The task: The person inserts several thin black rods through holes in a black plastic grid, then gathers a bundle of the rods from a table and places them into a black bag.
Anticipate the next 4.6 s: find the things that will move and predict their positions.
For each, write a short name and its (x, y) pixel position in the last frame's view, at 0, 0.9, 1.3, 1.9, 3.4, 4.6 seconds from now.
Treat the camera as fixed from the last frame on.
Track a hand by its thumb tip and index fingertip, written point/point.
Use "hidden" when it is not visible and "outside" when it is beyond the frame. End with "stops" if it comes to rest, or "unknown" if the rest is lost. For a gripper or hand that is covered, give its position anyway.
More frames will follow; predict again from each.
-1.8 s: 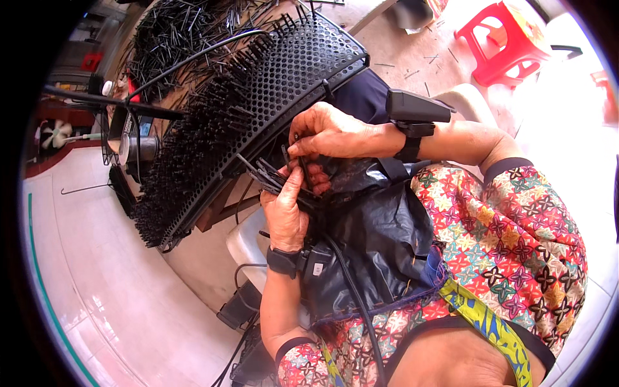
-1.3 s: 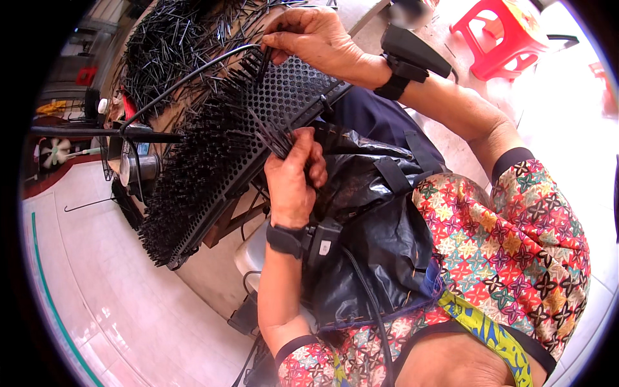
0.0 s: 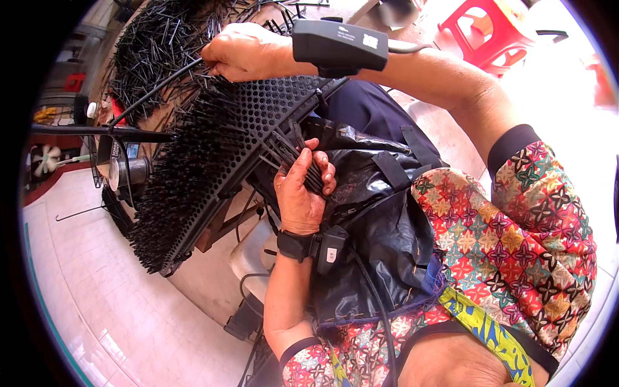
bundle of thin black rods: (300, 163) (283, 168) (281, 176) (282, 176) (293, 177) (275, 180)
small bunch of black rods: hidden (288, 103) (231, 60) (218, 69) hidden hidden
left hand: (303, 151)/(315, 143) (299, 154)/(305, 151) (297, 164)/(302, 160) (298, 165)/(302, 161) (315, 175)/(320, 168) (287, 165)/(289, 164)
right hand: (211, 74)/(213, 63) (279, 65)/(282, 66) (228, 54)/(227, 43) (218, 74)/(214, 61) (297, 158)/(301, 157) (301, 131)/(301, 128)

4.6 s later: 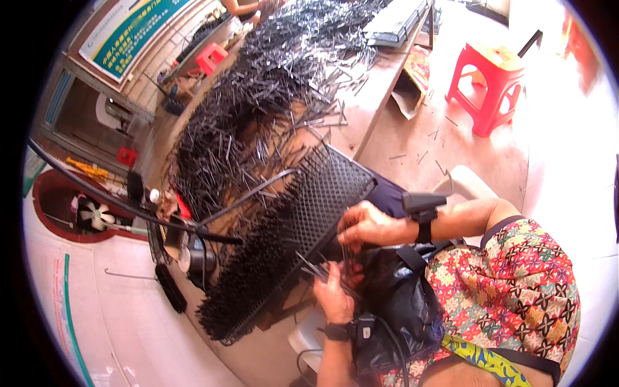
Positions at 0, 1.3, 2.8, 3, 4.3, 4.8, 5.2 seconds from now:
bundle of thin black rods: (324, 275) hidden (330, 272) (341, 271) hidden (332, 254) (335, 254)
small bunch of black rods: (346, 255) (294, 199) hidden hidden hidden hidden hidden
right hand: (340, 238)/(340, 235) (284, 190)/(280, 183) (303, 241)/(305, 231) (314, 263)/(314, 260) (322, 258)/(292, 248) (357, 370)/(321, 371) (353, 306)/(330, 289)

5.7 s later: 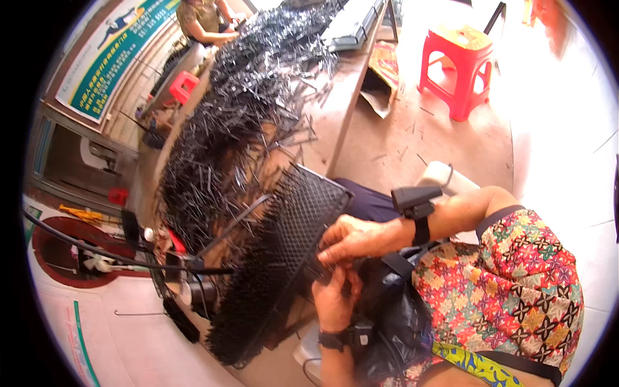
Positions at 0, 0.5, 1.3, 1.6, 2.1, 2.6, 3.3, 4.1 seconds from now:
small bunch of black rods: hidden (336, 262) (280, 211) (276, 220) hidden hidden hidden hidden
small bunch of black rods: hidden hidden hidden hidden hidden hidden (326, 251) (282, 213)
left hand: (337, 265)/(347, 265) (328, 262)/(336, 257) (336, 263)/(346, 257) (337, 266)/(347, 260) (336, 265)/(345, 259) (329, 265)/(339, 259) (326, 265)/(343, 251) (333, 267)/(349, 252)
right hand: (324, 263)/(325, 262) (324, 249)/(326, 248) (278, 206)/(273, 201) (275, 217)/(270, 212) (267, 228)/(269, 220) (268, 230)/(276, 220) (307, 233)/(311, 232) (276, 200)/(274, 197)

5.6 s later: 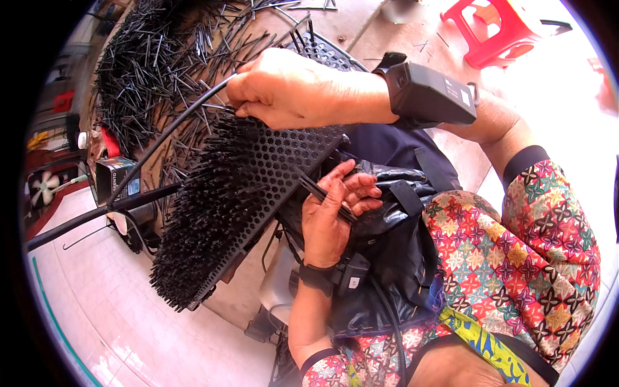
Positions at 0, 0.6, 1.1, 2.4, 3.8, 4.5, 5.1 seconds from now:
bundle of thin black rods: (325, 197) (324, 193) (325, 181) (326, 180) (329, 176) (340, 179) (301, 79)
left hand: (333, 180)/(350, 164) (336, 177)/(354, 160) (335, 166)/(354, 153) (325, 171)/(346, 160) (327, 176)/(344, 157) (338, 180)/(356, 160) (328, 178)/(346, 151)
right hand: (245, 115)/(247, 104) (253, 124)/(250, 114) (254, 130)/(247, 119) (314, 132)/(315, 132) (247, 91)/(251, 80) (311, 157)/(308, 145) (298, 54)/(295, 50)

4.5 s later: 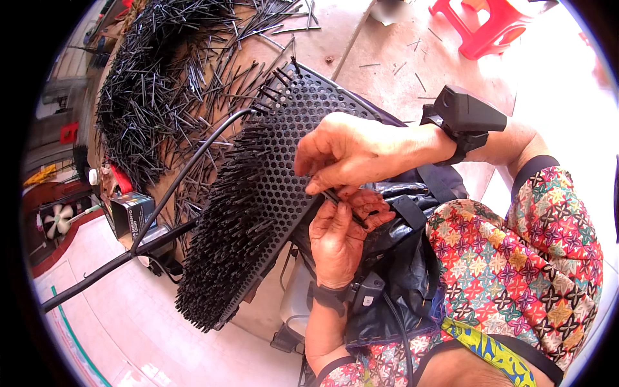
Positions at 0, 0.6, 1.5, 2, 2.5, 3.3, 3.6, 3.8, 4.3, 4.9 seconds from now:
bundle of thin black rods: (340, 205) (291, 122) hidden hidden hidden hidden hidden hidden hidden hidden
left hand: (339, 206)/(356, 184) (329, 206)/(346, 175) (332, 201)/(355, 181) (333, 221)/(353, 192) (115, 219)/(150, 164) (99, 110)/(121, 101) (96, 122)/(117, 111) (97, 134)/(118, 123) (107, 135)/(128, 125) (97, 111)/(102, 109)
right hand: (311, 189)/(308, 176) (283, 98)/(281, 93) (239, 142)/(241, 131) (248, 148)/(245, 138) (238, 163)/(227, 152) (227, 167)/(222, 146) (244, 156)/(234, 145) (263, 157)/(251, 147) (243, 155)/(233, 147) (301, 2)/outside

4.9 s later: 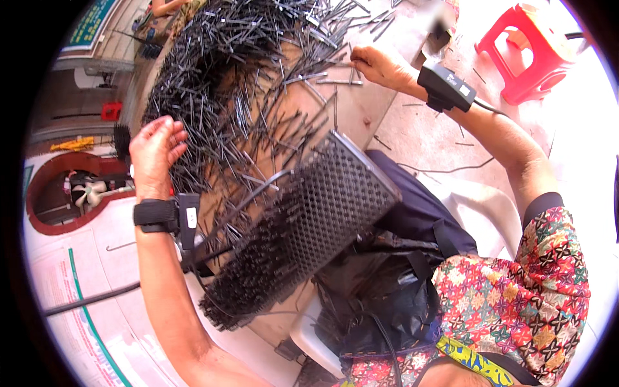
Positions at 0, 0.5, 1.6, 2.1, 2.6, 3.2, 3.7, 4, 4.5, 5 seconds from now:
handful of loose black rods: hidden hidden hidden hidden hidden (190, 85) (199, 92) (202, 95) (244, 114) (250, 128)
left hand: (167, 118)/(170, 118) (235, 63)/(224, 69) (136, 73)/(141, 72) unknown
right hand: (350, 64)/(353, 61) (380, 56)/(384, 54) (398, 49)/(399, 43) (381, 47)/(387, 48) (380, 43)/(382, 39) (397, 50)/(399, 45) (400, 49)/(400, 43) (401, 50)/(402, 45) (392, 51)/(393, 46) (379, 43)/(382, 40)

